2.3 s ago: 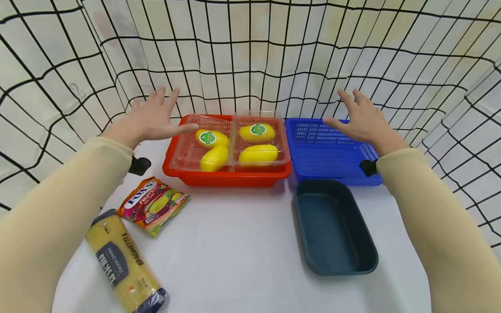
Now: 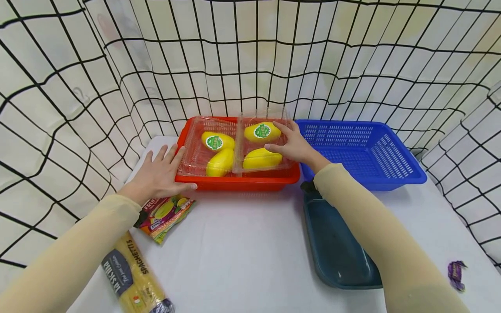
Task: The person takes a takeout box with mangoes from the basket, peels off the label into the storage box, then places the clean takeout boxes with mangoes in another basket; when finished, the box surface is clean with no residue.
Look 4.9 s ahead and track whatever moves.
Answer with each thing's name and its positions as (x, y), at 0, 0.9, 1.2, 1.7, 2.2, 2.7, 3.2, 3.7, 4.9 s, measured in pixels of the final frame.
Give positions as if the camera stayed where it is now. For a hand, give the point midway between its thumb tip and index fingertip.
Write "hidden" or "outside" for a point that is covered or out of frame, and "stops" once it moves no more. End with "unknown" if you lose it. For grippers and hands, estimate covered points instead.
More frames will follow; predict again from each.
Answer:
clear plastic box of mangoes: (263, 143) (263, 142) (263, 139) (262, 140) (266, 137) (267, 141) (250, 237) (247, 251) (250, 241)
round green and white label: (262, 131) (262, 131) (259, 128) (259, 127) (264, 123) (267, 127) (245, 217) (250, 233) (253, 229)
right hand: (261, 134) (270, 129) (268, 124) (264, 126) (272, 121) (286, 130) (267, 217) (269, 240) (269, 235)

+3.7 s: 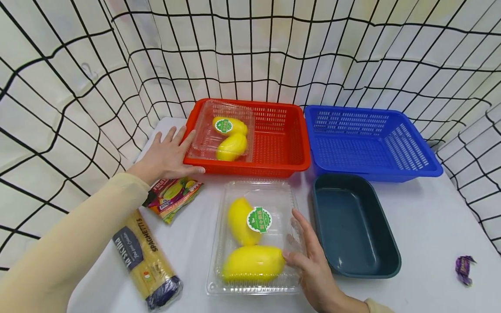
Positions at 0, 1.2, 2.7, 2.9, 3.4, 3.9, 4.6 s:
clear plastic box of mangoes: (255, 237) (258, 228) (260, 230) (259, 233) (258, 233) (259, 232) (264, 226)
right hand: (277, 228) (278, 223) (278, 223) (276, 227) (260, 231) (255, 235) (271, 225)

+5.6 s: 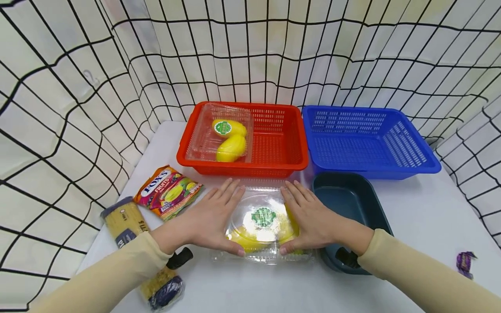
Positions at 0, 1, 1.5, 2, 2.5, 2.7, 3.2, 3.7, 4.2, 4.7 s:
round green and white label: (263, 217) (262, 216) (262, 217) (263, 220) (263, 219) (263, 218) (275, 204) (328, 196) (327, 202) (325, 200)
right hand: (270, 216) (245, 219) (244, 219) (244, 219) (245, 216) (243, 215) (263, 199) (319, 189) stops

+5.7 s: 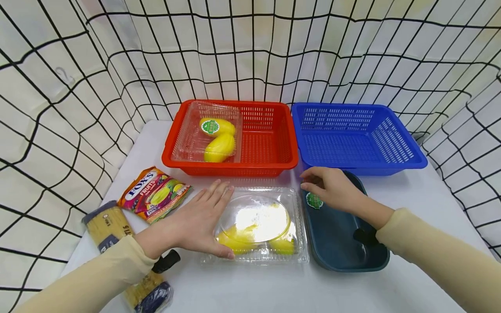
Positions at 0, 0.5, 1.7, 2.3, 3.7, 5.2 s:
clear plastic box of mangoes: hidden (255, 224) (249, 230) (248, 233) (246, 228) (248, 229)
right hand: (292, 183) (262, 215) (248, 207) (248, 214) (252, 198) (262, 199)

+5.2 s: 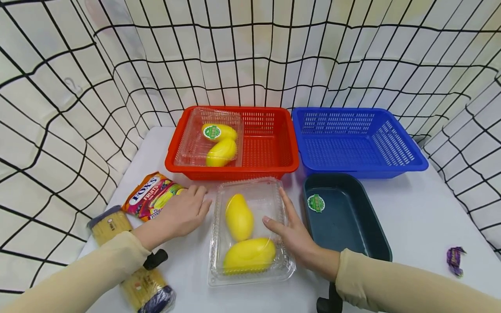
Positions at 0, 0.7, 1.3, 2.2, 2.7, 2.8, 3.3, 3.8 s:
clear plastic box of mangoes: (250, 231) (266, 235) (350, 129) (357, 123) (358, 120) (354, 120) (341, 133) (337, 138)
left hand: (202, 198) (209, 234) (211, 231) (292, 161) (295, 159) unknown
right hand: (263, 202) (280, 196) (373, 109) (374, 100) (374, 98) (368, 97) (347, 109) (346, 119)

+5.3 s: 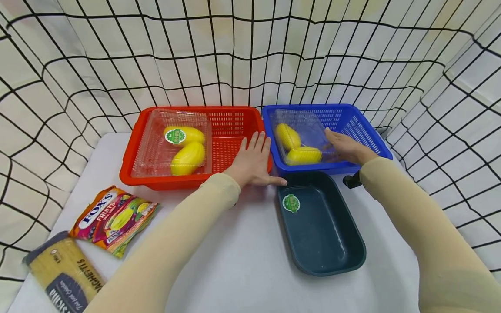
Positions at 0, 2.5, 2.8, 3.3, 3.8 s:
right hand: (314, 131) (312, 133) (313, 132) (308, 126) (247, 151)

